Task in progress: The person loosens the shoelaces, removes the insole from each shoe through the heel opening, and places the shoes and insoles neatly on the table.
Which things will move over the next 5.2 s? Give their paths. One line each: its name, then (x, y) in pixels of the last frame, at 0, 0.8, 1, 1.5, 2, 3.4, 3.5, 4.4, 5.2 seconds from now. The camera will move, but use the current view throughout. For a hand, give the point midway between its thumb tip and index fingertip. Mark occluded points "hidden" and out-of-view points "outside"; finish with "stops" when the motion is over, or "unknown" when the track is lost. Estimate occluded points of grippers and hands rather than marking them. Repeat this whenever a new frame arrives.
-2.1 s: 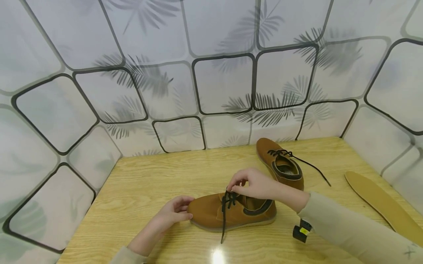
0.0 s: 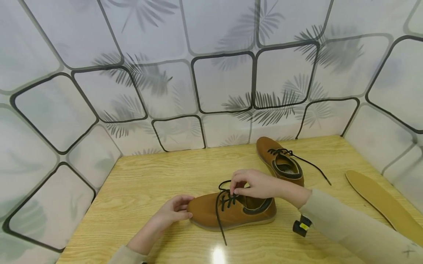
black shoelace: (225, 198) (225, 199) (225, 198) (226, 197) (226, 197) (227, 197) (227, 196) (228, 195) (231, 192)
right hand: (233, 192) (232, 194) (232, 193) (233, 186) (232, 191) (232, 188) (232, 186) (233, 187) (234, 181)

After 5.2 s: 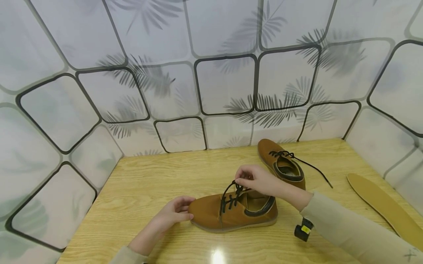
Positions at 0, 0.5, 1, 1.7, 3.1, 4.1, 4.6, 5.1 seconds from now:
black shoelace: (233, 193) (234, 194) (236, 195) (239, 191) (239, 190) (238, 195) (241, 188) (238, 193)

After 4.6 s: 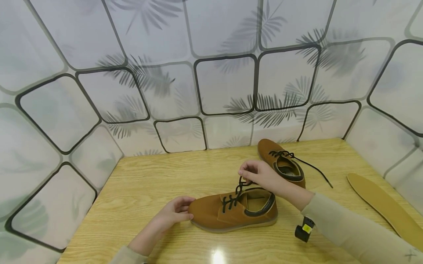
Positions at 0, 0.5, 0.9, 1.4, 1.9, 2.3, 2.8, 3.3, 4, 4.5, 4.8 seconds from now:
black shoelace: (241, 188) (238, 193) (238, 193) (240, 189) (238, 193) (239, 192) (242, 189) (238, 192) (243, 188) (246, 184) (248, 183)
right hand: (239, 175) (237, 185) (238, 187) (239, 179) (238, 186) (239, 185) (242, 180) (240, 188) (243, 177) (248, 166) (250, 161)

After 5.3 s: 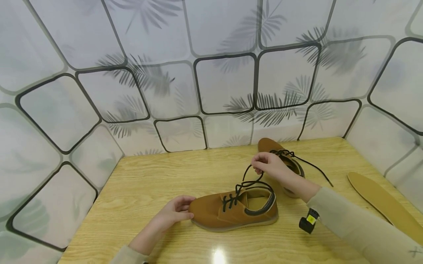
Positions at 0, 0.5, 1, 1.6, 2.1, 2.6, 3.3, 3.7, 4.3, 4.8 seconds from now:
right hand: (250, 163) (251, 164) (252, 165) (254, 173) (254, 181) (253, 188) (252, 196) (253, 201) (255, 204) (257, 203)

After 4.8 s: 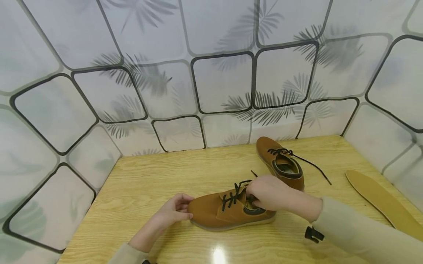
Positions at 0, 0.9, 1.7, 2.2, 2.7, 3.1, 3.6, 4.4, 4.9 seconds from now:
tan insole: hidden (251, 202) (252, 199) (253, 198) (253, 196) (253, 195) (254, 194) (257, 192) (260, 191)
right hand: (255, 202) (250, 200) (245, 194) (244, 192) (244, 187) (245, 186) (247, 186) (253, 182) (257, 181)

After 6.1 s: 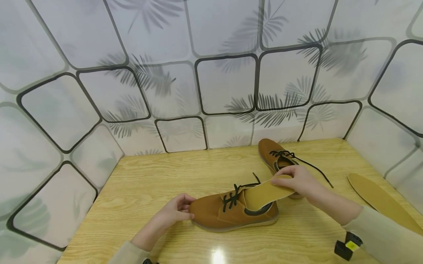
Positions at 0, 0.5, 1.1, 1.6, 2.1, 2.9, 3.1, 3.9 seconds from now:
tan insole: (269, 192) (272, 192) (274, 192) (276, 191) (279, 191) (285, 191) (286, 191) (290, 191)
right hand: (271, 181) (275, 181) (279, 181) (282, 180) (287, 180) (298, 179) (300, 179) (308, 179)

